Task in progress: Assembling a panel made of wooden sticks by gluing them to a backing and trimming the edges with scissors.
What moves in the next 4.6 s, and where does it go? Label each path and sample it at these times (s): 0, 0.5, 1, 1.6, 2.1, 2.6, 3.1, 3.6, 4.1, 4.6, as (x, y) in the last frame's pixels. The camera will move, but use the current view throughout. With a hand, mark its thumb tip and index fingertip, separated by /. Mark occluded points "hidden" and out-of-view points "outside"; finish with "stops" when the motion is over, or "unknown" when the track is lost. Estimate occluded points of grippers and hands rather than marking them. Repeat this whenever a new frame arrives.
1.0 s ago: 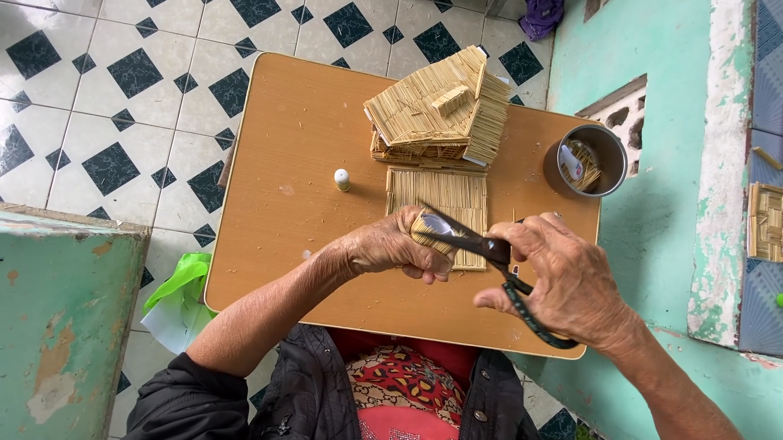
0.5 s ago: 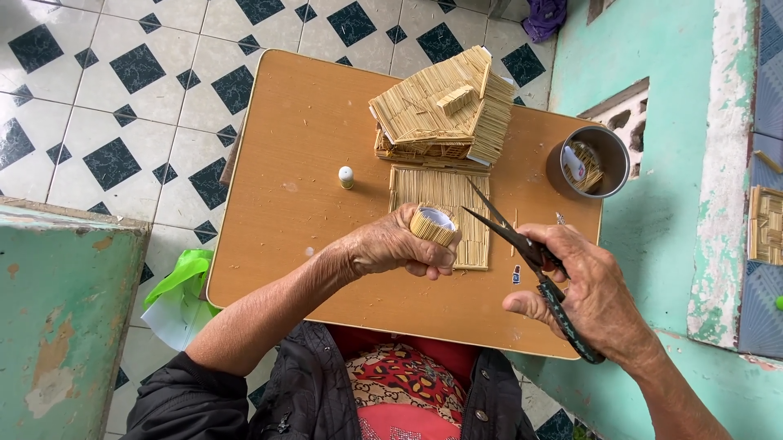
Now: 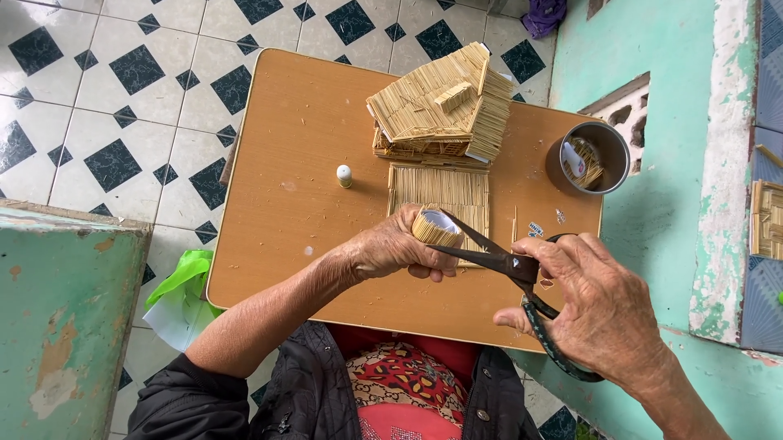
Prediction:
black scissors: (515, 265) (506, 265) (509, 272) (523, 291) (521, 301) (520, 302) (520, 303) (518, 295) (519, 300) (535, 285)
small stick-covered cylinder: (437, 229) (438, 238) (437, 240) (441, 249) (448, 259) (448, 261) (449, 263) (447, 258) (451, 252) (453, 236)
left hand: (457, 269)/(455, 255) (457, 282)/(473, 264) (455, 279)/(452, 277) (453, 290)/(454, 273) (457, 306)/(456, 290) (456, 309)/(456, 293) (456, 313)/(457, 293) (457, 302)/(454, 287) (461, 297)/(459, 278) (466, 276)/(467, 261)
right hand: (492, 319)/(519, 249) (484, 320)/(514, 243) (484, 321)/(518, 246) (502, 329)/(541, 273) (499, 346)/(538, 285) (505, 335)/(544, 290) (504, 335)/(544, 291) (506, 320)/(542, 291) (494, 348)/(542, 288) (514, 335)/(553, 274)

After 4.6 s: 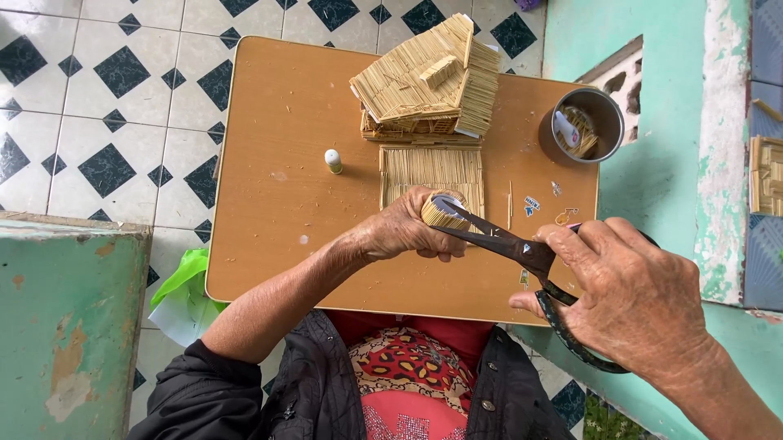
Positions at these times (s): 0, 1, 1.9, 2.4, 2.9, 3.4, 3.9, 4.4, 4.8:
black scissors: (530, 254) (521, 234) (520, 243) (514, 233) (507, 239) (505, 243) (501, 240) (521, 237) (511, 243)
small stick-covered cylinder: (444, 211) (447, 200) (459, 208) (455, 204) (456, 210) (460, 215) (456, 220) (459, 225) (452, 217)
left hand: (460, 250)/(460, 236) (469, 241)/(465, 227) (474, 248)/(476, 233) (470, 241)/(467, 226) (470, 248)/(473, 237) (470, 256)/(475, 244) (469, 255)/(478, 236) (468, 257)/(474, 245) (471, 250)/(475, 243)
right hand: (512, 306)/(547, 242) (509, 277)/(535, 215) (506, 266)/(546, 248) (523, 252)/(538, 232) (485, 277)/(523, 223) (499, 258)/(527, 238) (491, 262)/(515, 244) (500, 288)/(519, 235) (487, 291)/(516, 232)

